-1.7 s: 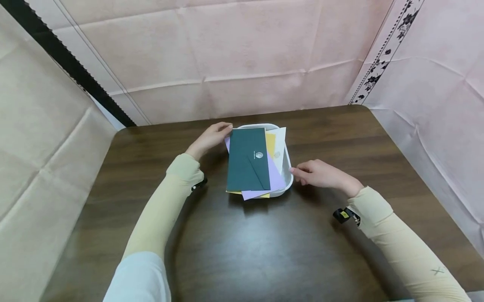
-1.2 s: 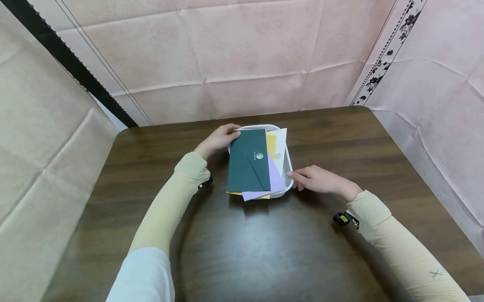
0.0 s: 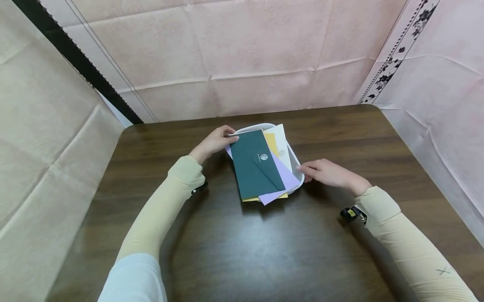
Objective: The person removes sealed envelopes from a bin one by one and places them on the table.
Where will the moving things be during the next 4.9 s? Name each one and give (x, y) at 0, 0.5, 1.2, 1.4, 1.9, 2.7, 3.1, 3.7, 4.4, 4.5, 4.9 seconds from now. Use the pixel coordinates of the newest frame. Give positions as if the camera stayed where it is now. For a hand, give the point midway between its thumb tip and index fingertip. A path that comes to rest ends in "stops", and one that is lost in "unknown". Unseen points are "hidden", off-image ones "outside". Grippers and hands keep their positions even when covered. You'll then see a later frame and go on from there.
white plastic bin: (267, 161) (268, 160) (269, 159) (270, 158) (270, 155) (270, 149) stops
dark green envelope: (256, 163) (258, 165) (265, 165) (267, 164) (268, 162) (272, 158) stops
lavender envelope: (275, 173) (279, 172) (282, 166) (282, 163) (281, 157) (282, 149) (280, 146) stops
left hand: (235, 135) (233, 139) (232, 143) (231, 146) (228, 151) (231, 157) stops
right hand: (297, 173) (300, 169) (304, 156) (303, 150) (300, 142) (294, 130) (290, 126) (288, 122) (293, 122) (294, 120) (305, 129)

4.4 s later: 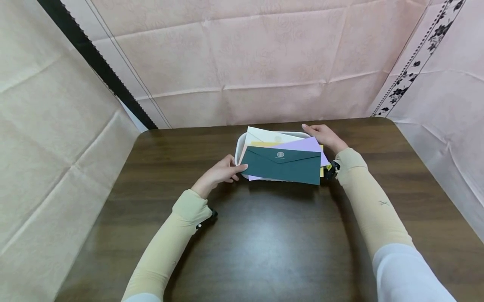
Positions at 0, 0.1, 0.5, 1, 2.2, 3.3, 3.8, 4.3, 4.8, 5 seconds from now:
dark green envelope: (280, 164) (280, 166) (280, 165) (280, 164) (277, 163) (270, 163) (269, 164) (268, 161) (263, 157) (257, 154)
left hand: (240, 166) (240, 167) (240, 166) (240, 166) (237, 165) (232, 167) (231, 166) (231, 161) (226, 159) (221, 157)
right hand: (303, 133) (304, 131) (315, 140) (317, 150) stops

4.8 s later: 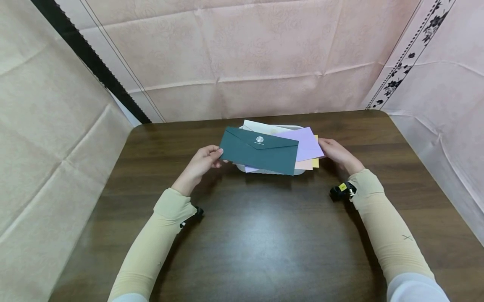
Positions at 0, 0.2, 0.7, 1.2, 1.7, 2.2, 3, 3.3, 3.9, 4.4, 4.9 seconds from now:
dark green envelope: (259, 150) (253, 147) (225, 135) (200, 131) (191, 136) (185, 138) (180, 142) stops
left hand: (222, 153) (216, 151) (189, 143) (163, 143) (155, 147) (151, 148) (146, 148) (145, 150) stops

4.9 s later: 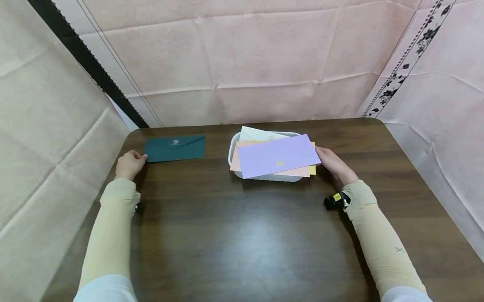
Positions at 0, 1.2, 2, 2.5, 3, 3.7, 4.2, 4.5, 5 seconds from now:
left hand: (141, 158) (149, 153) (231, 133) (254, 148) (257, 155) stops

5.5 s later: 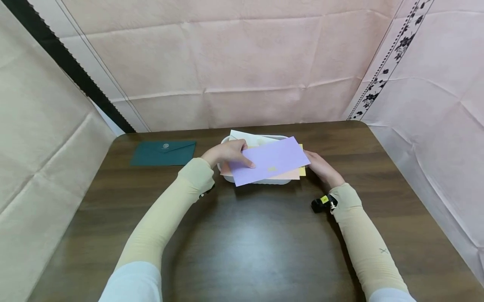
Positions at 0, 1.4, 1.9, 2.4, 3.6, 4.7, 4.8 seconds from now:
lavender envelope: (268, 161) (271, 162) (269, 158) (255, 144) (163, 181) (161, 194) (161, 195)
left hand: (248, 160) (254, 157) (251, 151) (235, 138) (148, 172) (148, 185) (148, 186)

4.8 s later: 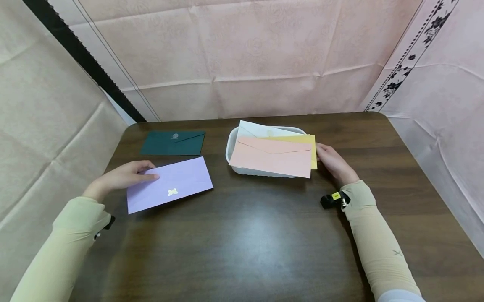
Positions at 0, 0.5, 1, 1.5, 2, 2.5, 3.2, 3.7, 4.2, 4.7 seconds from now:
lavender envelope: (169, 185) (166, 188) (161, 185) (153, 182) (149, 179) stops
left hand: (157, 175) (154, 179) (151, 174) (144, 170) (140, 167) (141, 166) (142, 168) (149, 162) (175, 155) (199, 152)

